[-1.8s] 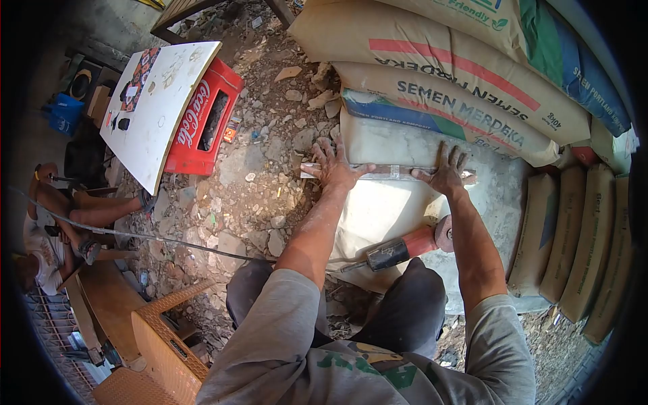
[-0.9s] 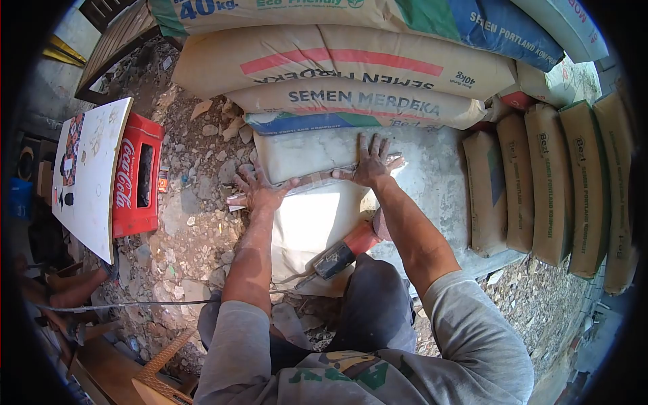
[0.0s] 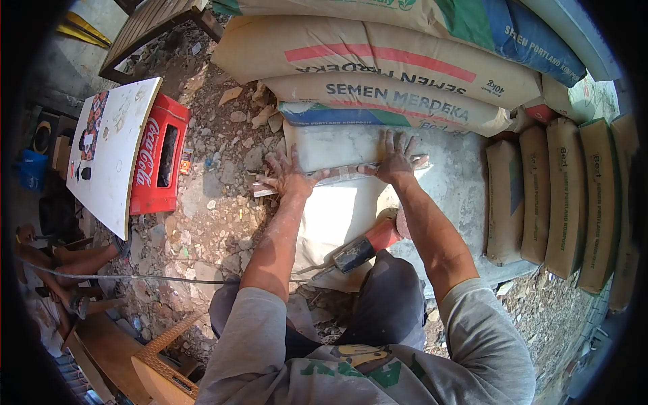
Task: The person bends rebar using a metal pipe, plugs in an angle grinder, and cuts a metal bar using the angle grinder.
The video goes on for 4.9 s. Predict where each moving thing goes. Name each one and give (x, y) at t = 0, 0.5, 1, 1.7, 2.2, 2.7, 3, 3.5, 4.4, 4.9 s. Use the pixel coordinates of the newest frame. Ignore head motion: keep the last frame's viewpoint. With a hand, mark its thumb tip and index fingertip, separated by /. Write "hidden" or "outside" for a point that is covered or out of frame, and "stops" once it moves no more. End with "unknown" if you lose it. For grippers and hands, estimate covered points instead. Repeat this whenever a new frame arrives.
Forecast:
red and black angle grinder: (378, 238) (378, 238) (378, 238) (378, 238) (378, 238) (378, 238) (378, 238) (378, 238) (384, 233) (392, 236)
left hand: (327, 176)/(292, 148) (328, 174)/(313, 170) (326, 180)/(318, 173) (326, 180)/(318, 173) (326, 175)/(315, 170) (324, 174)/(315, 169) (327, 173)/(315, 170) (336, 173)/(317, 169) (340, 174)/(321, 170) (388, 270)/(367, 238)
right hand: (363, 170)/(387, 133) (359, 170)/(361, 160) (357, 171)/(360, 165) (346, 166)/(361, 165) (347, 168)/(361, 162) (347, 167)/(358, 167) (347, 165)/(360, 164) (345, 167)/(362, 163) (372, 227)/(389, 240) (400, 231)/(401, 230)

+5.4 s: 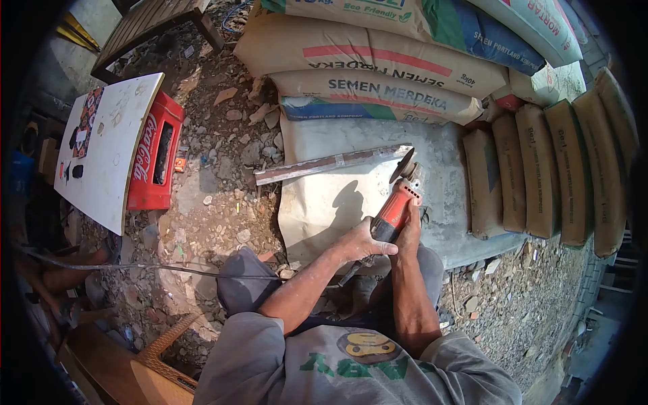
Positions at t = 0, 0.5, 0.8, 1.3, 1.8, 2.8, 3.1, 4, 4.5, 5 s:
red and black angle grinder: (395, 208) (401, 207) (397, 211) (392, 200) (387, 206) (363, 208) stops
rusty metal bar: (335, 161) (335, 161) (335, 161) (335, 161) (335, 167) (325, 176) stops
left hand: (394, 247)/(384, 223) (396, 244)/(396, 231) (397, 248)/(392, 230) (379, 242)/(362, 211) (324, 179)/(320, 163) (315, 193)/(303, 177) stops
right hand: (412, 200)/(405, 192) (424, 206)/(404, 193) (418, 206)/(396, 198) (380, 198)/(382, 198) (375, 210)/(383, 204) (358, 223)/(376, 208) stops

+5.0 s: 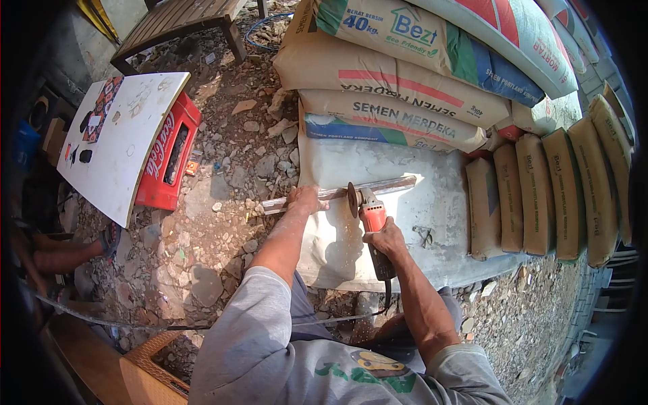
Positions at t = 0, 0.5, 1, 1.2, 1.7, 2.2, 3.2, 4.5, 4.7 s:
left hand: (327, 208)/(316, 192) (327, 208)/(317, 191) (326, 207)/(317, 187) (327, 207)/(317, 188) (327, 208)/(316, 191) (325, 207)/(315, 193) (324, 207)/(307, 186) (308, 209)/(310, 185) (310, 208)/(311, 188)

